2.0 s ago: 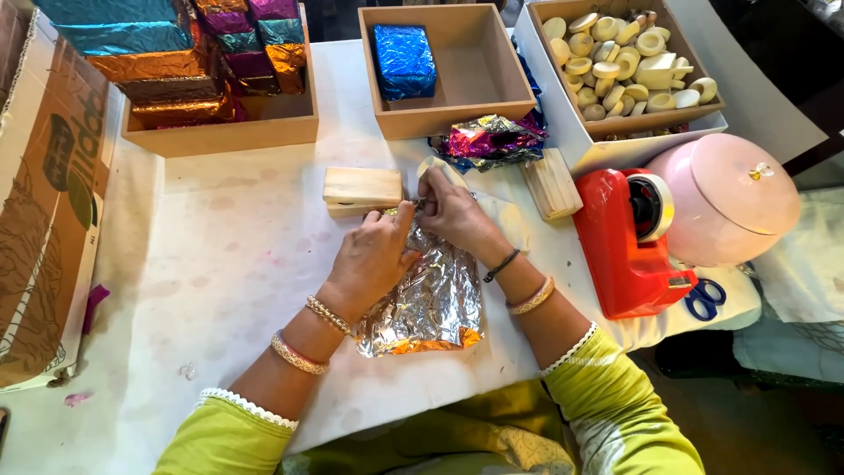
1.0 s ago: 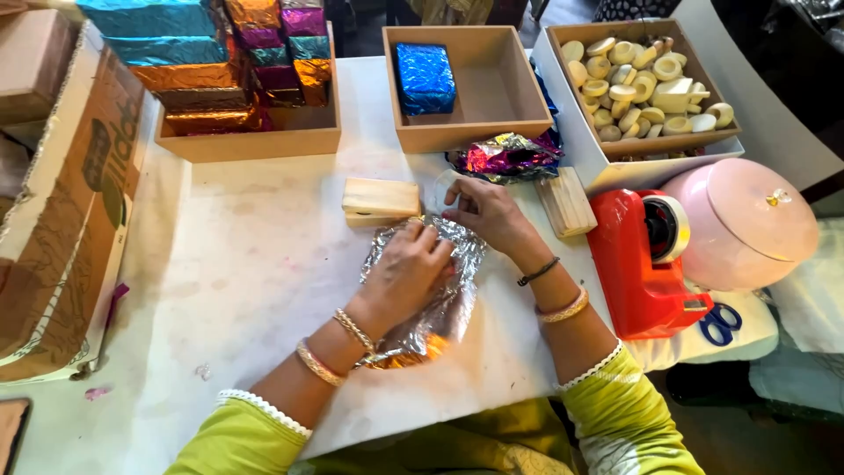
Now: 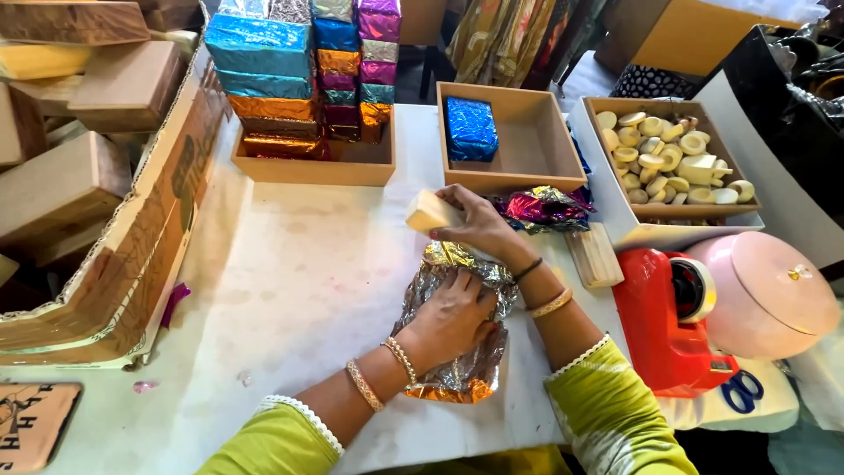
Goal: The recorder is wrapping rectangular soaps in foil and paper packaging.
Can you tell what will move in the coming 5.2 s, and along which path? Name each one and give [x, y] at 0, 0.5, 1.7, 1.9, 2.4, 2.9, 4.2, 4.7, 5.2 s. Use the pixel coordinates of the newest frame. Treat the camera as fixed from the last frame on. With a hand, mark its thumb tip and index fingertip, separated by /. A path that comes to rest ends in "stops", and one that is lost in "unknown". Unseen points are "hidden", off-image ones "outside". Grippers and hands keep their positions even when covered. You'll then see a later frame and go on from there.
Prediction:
orange and silver foil sheet: [455, 323] [451, 320] [425, 276] [423, 277] [422, 271] [420, 270] [423, 291] stops
pale rectangular soap bar: [433, 212] [477, 192] [436, 250] [425, 259] [423, 268] [422, 269] hidden hidden hidden
left hand: [493, 327]/[487, 302] [446, 257]/[440, 241] [399, 233]/[396, 200] [396, 227]/[387, 197] [395, 225]/[382, 195] [394, 233]/[385, 191] [365, 275]/[398, 256] [401, 294]/[413, 262] [401, 288]/[407, 279]
right hand: [430, 236]/[435, 198] [475, 184]/[473, 168] [432, 273]/[433, 230] [430, 286]/[418, 248] [430, 296]/[411, 252] [429, 297]/[426, 242] [444, 298]/[447, 271] [446, 294]/[439, 270] [442, 291]/[448, 279]

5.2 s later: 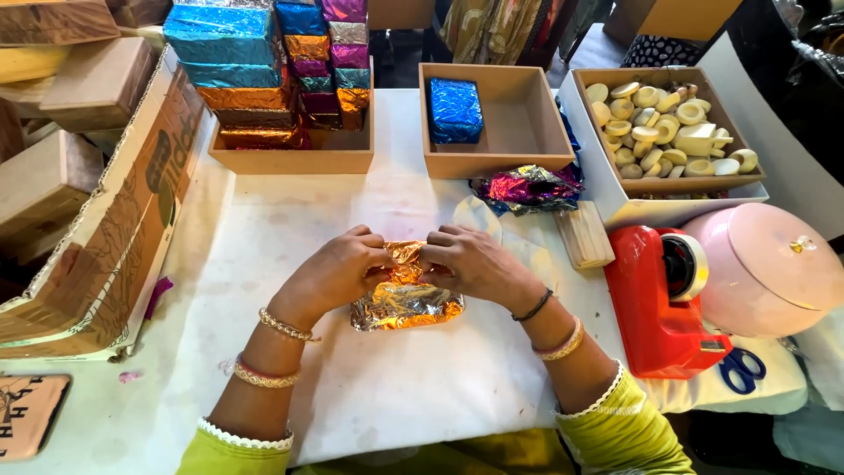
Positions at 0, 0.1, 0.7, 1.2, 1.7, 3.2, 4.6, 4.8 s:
orange and silver foil sheet: [407, 285] [408, 284] [408, 284] [407, 282] [410, 272] [406, 260] [412, 260] [412, 259]
left hand: [384, 278]/[390, 268] [384, 279]/[391, 269] [384, 279]/[388, 266] [381, 276]/[387, 266] [381, 280]/[390, 265] [390, 267]/[382, 245] [399, 271]/[398, 249] [397, 268]/[397, 245]
right hand: [425, 280]/[432, 268] [421, 280]/[423, 260] [432, 284]/[417, 258] [429, 316]/[423, 298] [425, 320]/[429, 305] [430, 246]/[430, 239] [417, 256]/[420, 246] [417, 252]/[422, 243]

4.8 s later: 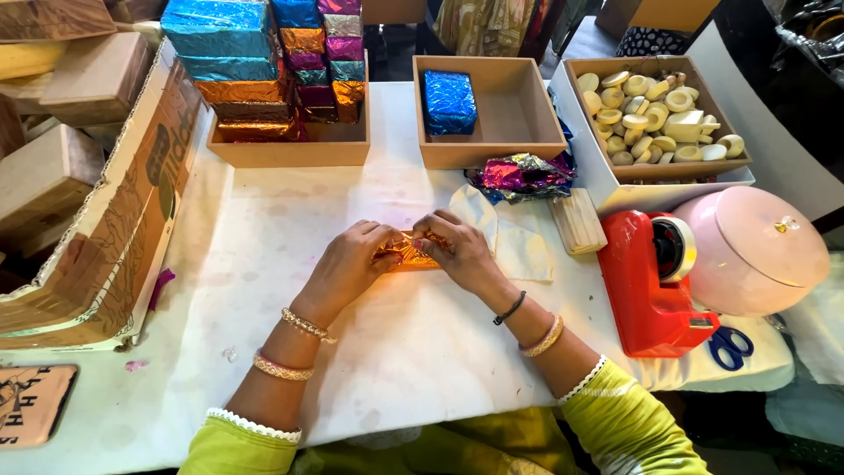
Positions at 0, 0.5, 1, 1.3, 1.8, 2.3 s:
left hand: [395, 260]/[395, 237] [392, 240]/[383, 230] [386, 242]/[384, 231] [382, 240]/[383, 230] [384, 236]/[384, 227] [373, 243]/[389, 237]
right hand: [415, 244]/[419, 235] [427, 247]/[426, 223] [439, 232]/[446, 222] [446, 234]/[433, 235] [444, 233]/[429, 221] [448, 232]/[437, 228]

